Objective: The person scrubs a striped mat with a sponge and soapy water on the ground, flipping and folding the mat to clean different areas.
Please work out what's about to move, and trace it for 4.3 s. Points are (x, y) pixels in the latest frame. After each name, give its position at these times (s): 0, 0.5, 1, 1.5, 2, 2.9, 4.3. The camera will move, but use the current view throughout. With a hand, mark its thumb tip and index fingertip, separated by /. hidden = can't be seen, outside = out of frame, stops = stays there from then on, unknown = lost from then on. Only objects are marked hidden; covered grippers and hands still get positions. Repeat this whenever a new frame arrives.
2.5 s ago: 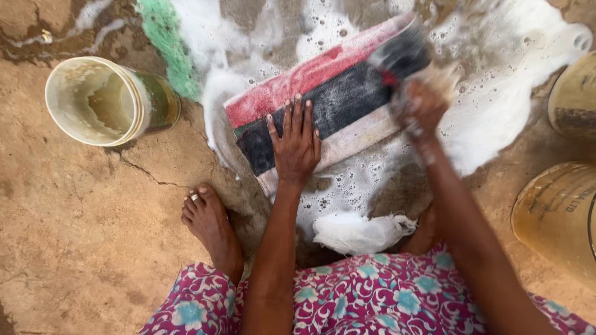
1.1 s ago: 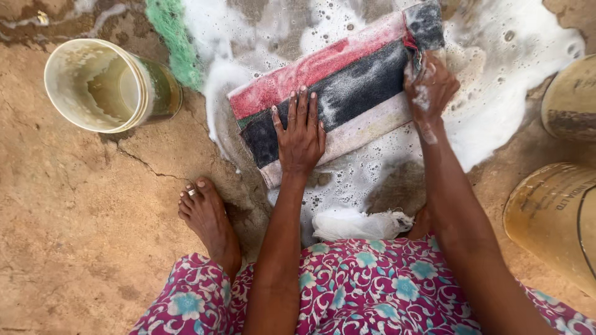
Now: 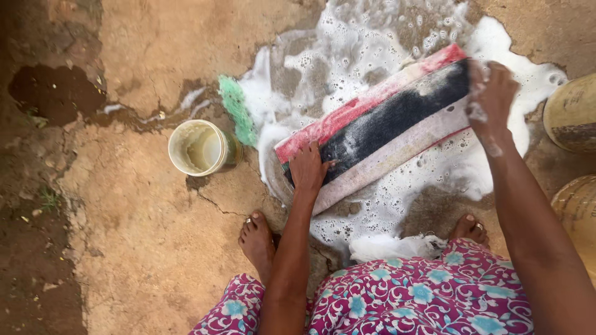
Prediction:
red, green and white striped mat: (377, 126) (390, 120) outside (375, 102) (366, 115) (338, 124) (384, 130)
left hand: (331, 163)/(315, 145) (337, 160)/(333, 155) (322, 34)/(328, 19) (338, 183)/(338, 171) (358, 132)/(340, 108) (347, 136)/(337, 114) (332, 123)/(319, 101)
right hand: (466, 88)/(468, 73) (459, 62)/(450, 64) unknown

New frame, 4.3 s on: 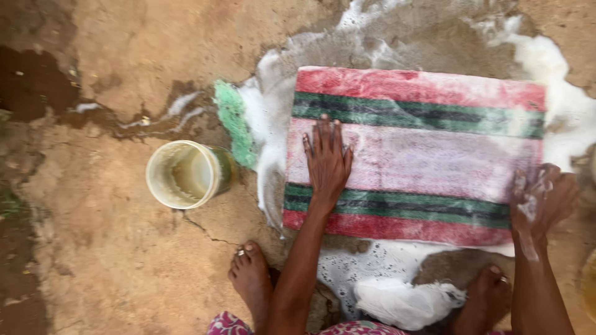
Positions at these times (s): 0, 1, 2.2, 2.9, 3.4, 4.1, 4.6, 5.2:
red, green and white striped mat: (416, 156) (474, 168) (463, 157) (442, 160) (443, 161) (448, 165) (448, 173) (456, 182)
left hand: (356, 144)/(343, 119) (388, 104)/(380, 97) (393, 153)/(380, 151) (383, 107)/(374, 110) (377, 124)/(377, 120) (387, 102)/(373, 97) (353, 159)/(348, 164) (374, 165)/(371, 163)
right hand: (516, 154)/(529, 155) (426, 159)/(430, 136) (420, 151)/(422, 145) (425, 149)/(422, 134) (422, 157)/(427, 135) (418, 156)/(421, 141) (414, 165)/(421, 149) (416, 166)/(422, 152)

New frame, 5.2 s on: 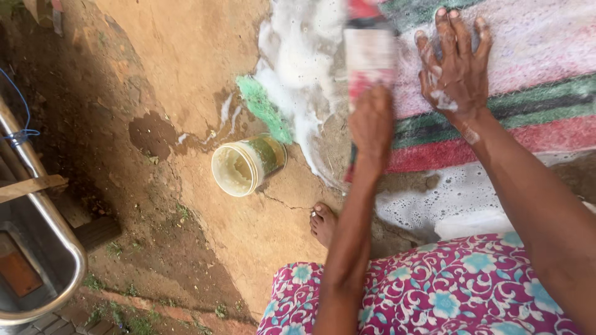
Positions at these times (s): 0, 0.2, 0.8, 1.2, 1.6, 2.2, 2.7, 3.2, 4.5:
red, green and white striped mat: (498, 54) (489, 58) (482, 61) (491, 68) (465, 78) (469, 69) (454, 66) (485, 55) (477, 57)
left hand: (379, 88)/(376, 87) (377, 86)/(378, 86) (378, 84)/(377, 90) (406, 98)/(403, 100) (340, 100)/(342, 109) (348, 93)/(349, 99) (319, 99)/(319, 106) (420, 113)/(414, 128) (406, 112)/(401, 124)
right hand: (431, 62)/(431, 41) (437, 61)/(438, 40) (439, 64)/(433, 39) (434, 70)/(435, 52) (431, 75)/(429, 51) (427, 71)/(427, 50) (439, 68)/(433, 40) (419, 106)/(420, 79) (434, 100)/(429, 79)

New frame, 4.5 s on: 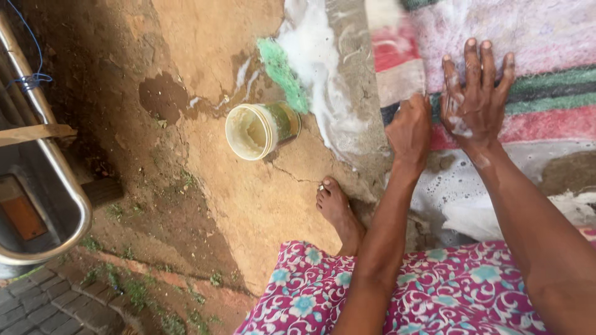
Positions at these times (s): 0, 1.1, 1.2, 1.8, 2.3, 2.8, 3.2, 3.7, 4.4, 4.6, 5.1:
red, green and white striped mat: (503, 48) (503, 36) (509, 38) (483, 33) (466, 27) (482, 42) (465, 51) (465, 56) (496, 46) (508, 35) (451, 69)
left hand: (422, 96)/(414, 108) (348, 109)/(344, 117) (350, 115)/(343, 109) (349, 122)/(366, 87) (354, 127)/(363, 109) (423, 51)/(419, 17) (368, 60)/(347, 37) (355, 45)/(328, 28) (352, 85)/(355, 73) (373, 126)/(370, 108) (460, 56)/(456, 18)
right hand: (451, 88)/(450, 66) (458, 83)/(459, 57) (445, 89)/(440, 62) (565, 56)/outside (456, 66)/(458, 33) (436, 55)/(428, 44) outside outside outside outside outside

